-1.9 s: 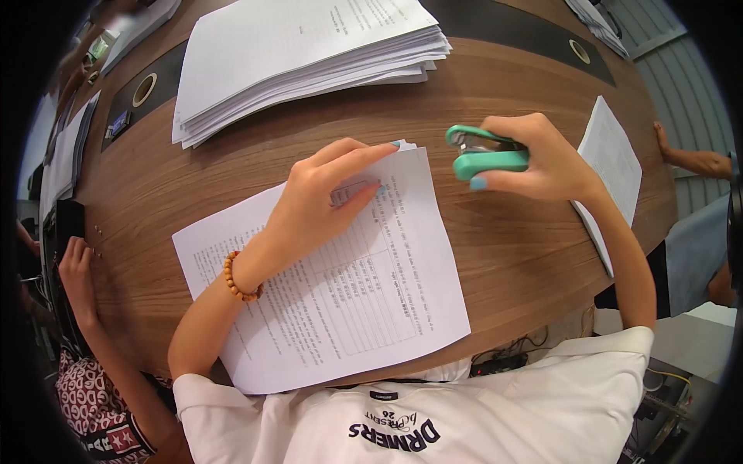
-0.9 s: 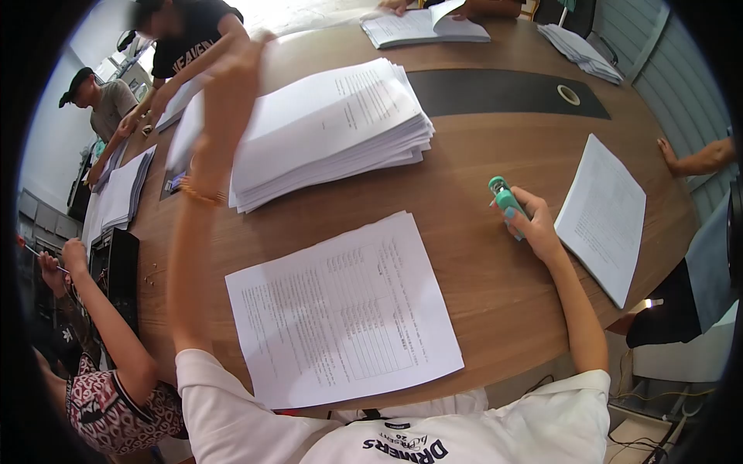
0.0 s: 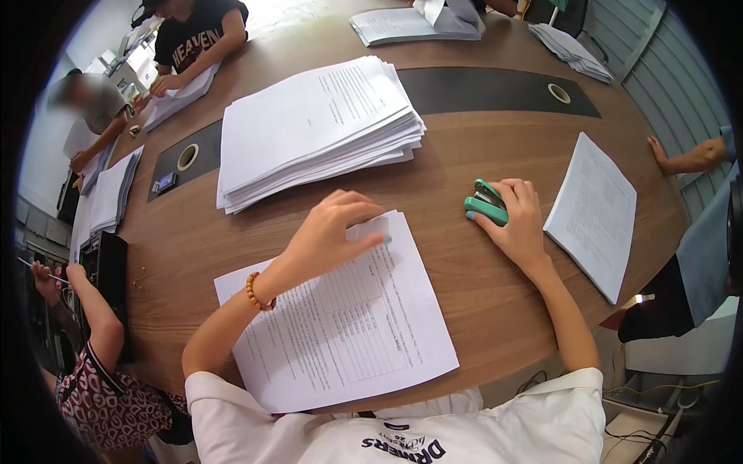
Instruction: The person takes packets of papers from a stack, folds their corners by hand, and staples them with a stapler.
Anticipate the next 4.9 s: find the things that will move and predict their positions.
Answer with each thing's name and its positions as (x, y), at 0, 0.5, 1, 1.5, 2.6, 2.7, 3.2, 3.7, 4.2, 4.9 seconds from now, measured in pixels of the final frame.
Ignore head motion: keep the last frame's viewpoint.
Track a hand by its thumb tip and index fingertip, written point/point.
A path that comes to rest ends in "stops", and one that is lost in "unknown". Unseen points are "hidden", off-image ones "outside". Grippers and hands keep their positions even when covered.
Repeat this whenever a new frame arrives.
left hand: (374, 235)/(377, 207) (374, 252)/(380, 217) (373, 251)/(379, 219) (371, 251)/(379, 218) (372, 254)/(370, 225) (372, 251)/(368, 226) (363, 257)/(364, 250) (369, 253)/(367, 240) (366, 260)/(363, 253) (364, 257)/(366, 243)
right hand: (476, 214)/(490, 187) (403, 278)/(411, 220) (403, 275)/(415, 221) (400, 270)/(413, 230) (401, 284)/(395, 239) (402, 284)/(392, 241) (401, 279)/(404, 225) (405, 269)/(400, 230) (404, 275)/(405, 228) (406, 269)/(407, 225)

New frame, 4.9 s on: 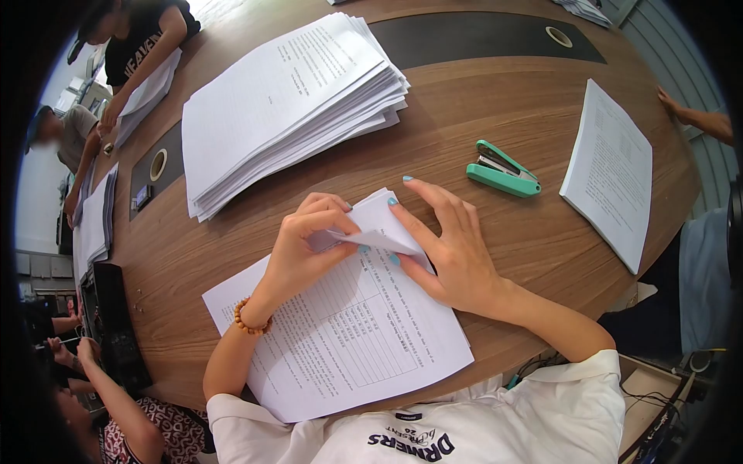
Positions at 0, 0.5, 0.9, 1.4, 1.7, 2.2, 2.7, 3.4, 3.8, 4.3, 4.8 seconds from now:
green stapler: (503, 172) (503, 172) (503, 172) (503, 172) (503, 172) (503, 172) (503, 172) (503, 172) (503, 172) (503, 172) (510, 143)
left hand: (353, 250)/(353, 236) (350, 253)/(352, 243) (353, 253)/(359, 241) (356, 253)/(354, 234) (352, 256)/(361, 245) (353, 255)/(360, 235) (355, 249)/(368, 199) (352, 237)/(369, 194) (347, 243)/(349, 238) (346, 247)/(343, 240) (354, 246)/(367, 206)
right hand: (405, 258)/(399, 208) (408, 259)/(390, 219) (406, 258)/(401, 210) (405, 256)/(403, 207) (406, 261)/(398, 211) (407, 256)/(405, 203) (411, 255)/(407, 210) (408, 245)/(403, 202) (409, 249)/(405, 243) (455, 211)/(476, 152) (512, 161)/(501, 126)

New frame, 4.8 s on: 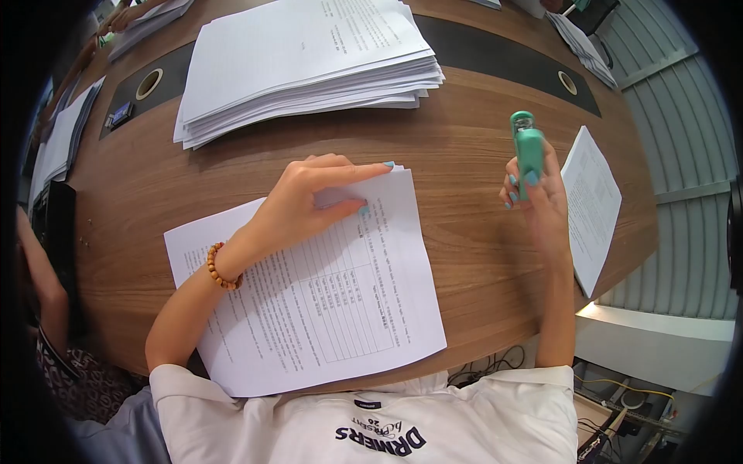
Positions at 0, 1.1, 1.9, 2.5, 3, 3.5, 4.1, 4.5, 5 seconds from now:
green stapler: (527, 153) (475, 175) (430, 187) (424, 185) (473, 157) (499, 169) stops
printed paper packet: (316, 285) (314, 286) (308, 284) (309, 284) (306, 286) (291, 298) outside outside outside
left hand: (354, 210)/(383, 172) (352, 207)/(384, 172) (356, 207)/(386, 176) (355, 208)/(387, 177) (355, 208)/(383, 166) (264, 247)/(270, 229) unknown
right hand: (529, 167)/(520, 138) (449, 191)/(460, 161) (414, 213)/(445, 192) (402, 202)/(432, 187) (455, 198)/(460, 171) (499, 158)/(481, 163) (494, 165)/(479, 163) stops

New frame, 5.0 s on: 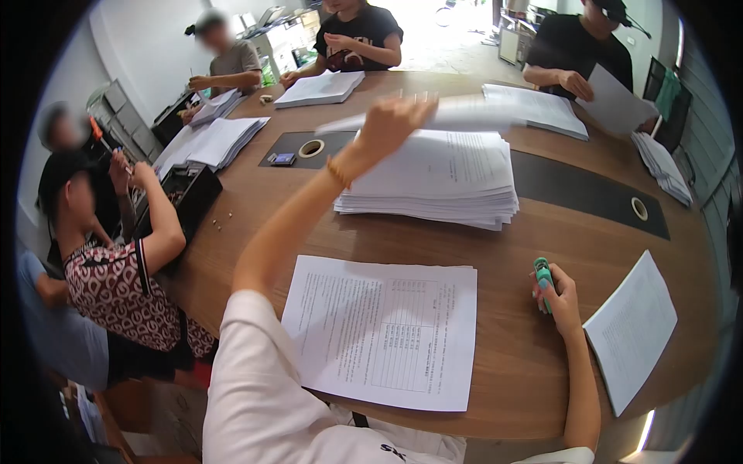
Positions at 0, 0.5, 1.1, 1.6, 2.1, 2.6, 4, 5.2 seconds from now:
printed paper packet: (430, 116) (436, 157) (432, 158) (434, 173) stops
printed paper packet: (383, 332) (383, 332) (383, 332) (383, 332) (385, 337) (386, 337) (385, 339) (378, 353)
left hand: (415, 111)/(429, 100) (426, 181)/(420, 175) (440, 198)/(430, 168) (454, 244)/(448, 217) (446, 291)/(455, 265) (446, 288)/(456, 265) (433, 298)/(458, 263) (416, 309)/(425, 298)
right hand: (541, 277)/(534, 278) (537, 279)/(534, 279) (533, 281)/(534, 276) (523, 286)/(544, 263) (487, 299)/(495, 275) (489, 296)/(496, 272) (457, 313)/(473, 281) (451, 321)/(476, 276)

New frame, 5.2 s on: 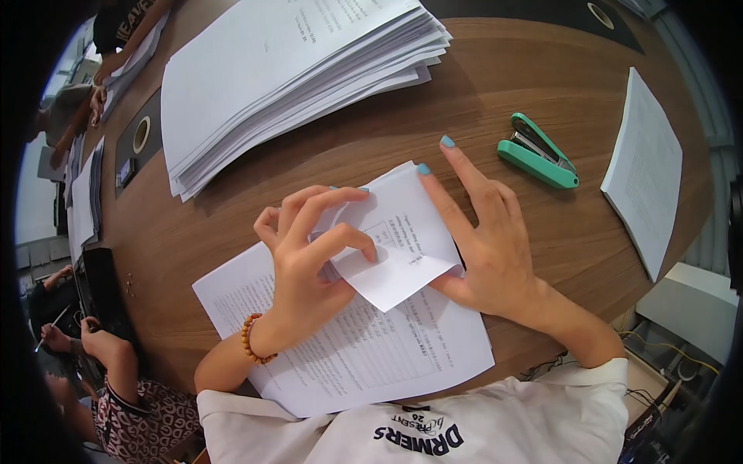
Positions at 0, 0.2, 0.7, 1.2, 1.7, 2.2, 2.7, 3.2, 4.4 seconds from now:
left hand: (362, 271)/(363, 263) (363, 268)/(365, 262) (358, 273)/(372, 257) (374, 277)/(375, 271) (361, 279)/(380, 272) (373, 278)/(386, 270) (365, 271)/(391, 259) (357, 276)/(383, 268) (358, 246)/(372, 183)
right hand: (421, 267)/(427, 186) (425, 270)/(412, 196) (422, 263)/(431, 175) (425, 264)/(423, 194) (430, 262)/(421, 195) (426, 261)/(432, 183) (432, 261)/(419, 204) (429, 262)/(423, 197) (436, 249)/(435, 193)

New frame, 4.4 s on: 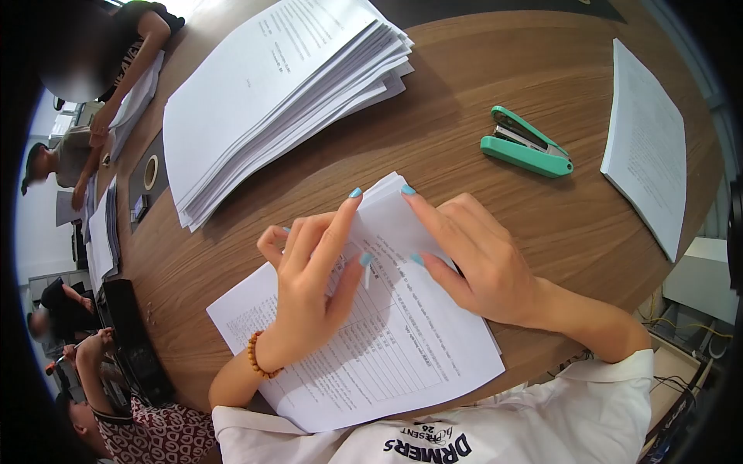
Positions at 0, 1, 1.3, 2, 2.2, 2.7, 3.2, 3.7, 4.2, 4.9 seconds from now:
green stapler: (527, 146) (500, 154) (440, 212) (435, 216) (440, 206) (584, 136) (581, 145) (547, 162) (553, 166) (553, 166)
printed paper packet: (360, 324) (355, 344) (347, 351) (350, 352) (355, 351) (275, 200) (225, 36) (285, 65) (274, 93) (274, 93)
left hand: (351, 261)/(351, 198) (352, 235)/(368, 201) (349, 234)/(365, 205) (352, 236)/(375, 214) (363, 243)/(368, 206) (145, 233)/(141, 216) (215, 85)/(234, 55) (278, 107)/(278, 86) (403, 249)/(397, 199) (399, 255)/(386, 205)
right hand: (425, 256)/(412, 199) (479, 181)/(492, 133) (437, 243)/(450, 192) (419, 243)/(453, 202) (427, 237)/(443, 190) (595, 115)/(548, 114) (585, 124)/(548, 119) (517, 170)/(539, 128) (487, 217)/(515, 140) (445, 261)/(436, 211)

